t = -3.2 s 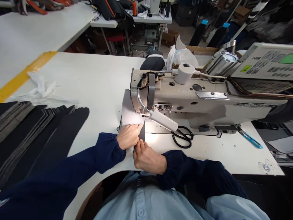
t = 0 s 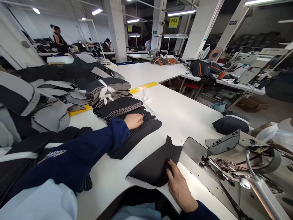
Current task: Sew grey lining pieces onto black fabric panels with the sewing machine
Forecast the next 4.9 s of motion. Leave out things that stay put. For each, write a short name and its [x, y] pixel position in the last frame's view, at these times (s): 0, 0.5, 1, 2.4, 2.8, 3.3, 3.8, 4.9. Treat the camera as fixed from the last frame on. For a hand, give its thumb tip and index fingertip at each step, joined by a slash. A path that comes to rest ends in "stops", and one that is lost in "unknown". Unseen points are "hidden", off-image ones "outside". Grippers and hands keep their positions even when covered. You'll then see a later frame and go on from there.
grey and black curved fabric panel: [152, 165] [158, 163] [152, 167] [179, 155] [179, 154] [179, 160] [183, 154] [192, 144]
long black fabric strip: [174, 159] [181, 163] [181, 161] [185, 193] [184, 192] [178, 198] [175, 190] [195, 172]
grey curved lining piece: [117, 107] [119, 106] [181, 157] [188, 183] [186, 183] [192, 183] [198, 175] [207, 162]
left hand: [142, 123]/[141, 124] [132, 117]/[130, 117] [179, 155]/[185, 147] [191, 167]/[197, 166] [191, 167]/[197, 168] [167, 184]/[182, 190] [177, 175]/[189, 184] unknown
right hand: [175, 177]/[165, 172] [178, 181]/[168, 166] [172, 176]/[167, 166] [183, 187]/[180, 177] [182, 188]/[178, 179] [178, 203]/[176, 202] [182, 194]/[179, 193] [186, 177]/[182, 171]

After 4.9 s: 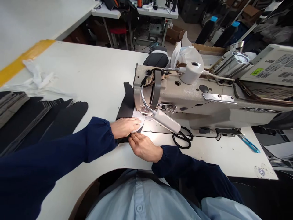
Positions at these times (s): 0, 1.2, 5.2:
grey and black curved fabric panel: [126, 108] [120, 103] hidden
long black fabric strip: [139, 130] [123, 86] hidden
grey curved lining piece: [138, 119] [127, 93] hidden
long black fabric strip: [62, 128] [62, 128] [106, 162]
right hand: [132, 141]/[130, 138] [134, 134]/[132, 130] [115, 154]/[110, 144]

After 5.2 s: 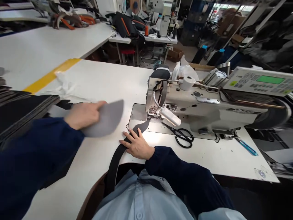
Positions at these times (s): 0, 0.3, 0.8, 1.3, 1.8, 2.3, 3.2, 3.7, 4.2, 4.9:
long black fabric strip: [119, 153] [119, 154] [121, 152] [120, 157] [120, 159] [121, 157] [136, 147] [141, 149] [139, 147] [144, 139]
grey and black curved fabric panel: [102, 119] [128, 128] [130, 124] [129, 123] [129, 123] [131, 122] [135, 120] [134, 122] [136, 119] [137, 117]
left hand: [91, 110]/[100, 101] [124, 140]/[136, 128] [139, 133]/[142, 127] [137, 129]/[144, 123] [142, 128]/[143, 128] [142, 127]/[143, 127] [138, 129]/[145, 126] [132, 131]/[143, 126] [140, 124]/[144, 121] [131, 129]/[139, 127]
right hand: [124, 150]/[120, 141] [127, 143]/[127, 139] [128, 145]/[130, 143] [128, 145]/[127, 138] [129, 143]/[127, 139] [128, 142]/[128, 137] [136, 146]/[134, 137] [141, 149]/[139, 138] [142, 148]/[141, 136] [144, 149]/[142, 134]

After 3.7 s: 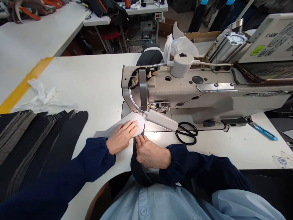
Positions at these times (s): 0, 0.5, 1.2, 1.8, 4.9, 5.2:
long black fabric strip: [136, 159] [134, 156] [139, 146] [141, 131] [127, 147] [124, 147]
grey and black curved fabric panel: [126, 124] [127, 120] [128, 118] [129, 113] [117, 169] [110, 172]
left hand: [125, 135]/[138, 127] [133, 126]/[138, 120] [123, 134]/[132, 129] [133, 134]/[139, 129] [125, 143]/[118, 149] [52, 141]/[46, 147]
right hand: [138, 154]/[134, 142] [138, 154]/[137, 138] [141, 154]/[137, 137] [142, 147]/[137, 142] [128, 148]/[123, 148] [127, 154]/[125, 158]

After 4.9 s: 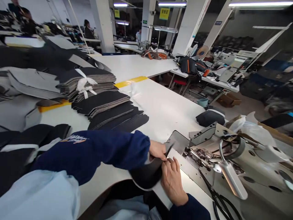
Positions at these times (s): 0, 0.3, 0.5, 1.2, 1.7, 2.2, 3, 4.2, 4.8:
long black fabric strip: [164, 165] [161, 163] [160, 163] [170, 164] [165, 175] [167, 176] [172, 177] [167, 171] [173, 162]
grey and black curved fabric panel: [146, 174] [139, 171] [136, 170] [160, 144] [158, 151] [161, 147] [158, 159] [173, 139] [175, 136]
grey curved lining piece: [101, 101] [101, 101] [101, 101] [162, 168] [165, 173] [167, 174] [172, 173] [184, 159] [187, 154]
left hand: [165, 160]/[158, 160] [131, 119]/[126, 119] [118, 112]/[113, 112] [164, 156]/[168, 155] [173, 157]/[178, 155] [176, 158]/[180, 156] [167, 159]/[177, 162] [176, 158]/[179, 160] [170, 156]/[179, 159]
right hand: [165, 167]/[159, 162] [160, 170]/[154, 171] [159, 172]/[153, 168] [163, 169]/[160, 165] [164, 170]/[162, 164] [166, 172]/[164, 164] [170, 174]/[167, 168] [172, 173]/[170, 175] [176, 167]/[173, 168]

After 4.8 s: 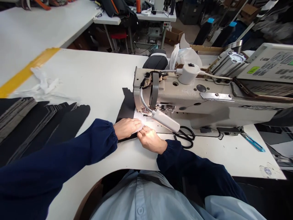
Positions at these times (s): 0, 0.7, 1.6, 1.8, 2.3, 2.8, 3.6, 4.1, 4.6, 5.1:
long black fabric strip: [136, 134] [142, 127] [122, 79] [120, 82] [120, 86] [112, 94] hidden hidden hidden hidden
grey and black curved fabric panel: [126, 110] [125, 104] [120, 98] [118, 98] [119, 101] [106, 108] hidden hidden hidden hidden
grey curved lining piece: [139, 121] [140, 117] [126, 89] [124, 90] [123, 93] [115, 99] hidden hidden hidden hidden
long black fabric strip: [63, 133] [63, 133] [63, 133] [63, 133] [63, 133] [63, 133] [44, 161] [98, 179] [114, 157] [116, 155]
grey curved lining piece: hidden hidden hidden hidden hidden hidden hidden outside [107, 126] [112, 124]
left hand: [132, 131]/[140, 127] [139, 124]/[139, 125] [139, 122]/[142, 121] [138, 118]/[139, 119] [138, 114]/[140, 115] [137, 102]/[137, 104] unknown
right hand: [140, 135]/[139, 138] [136, 138]/[134, 134] [137, 131]/[135, 129] [139, 130]/[135, 123] [138, 130]/[135, 124] [138, 139]/[131, 137] [74, 154]/[69, 148] [119, 173]/[112, 164] [123, 149]/[116, 141] [122, 148]/[123, 133]

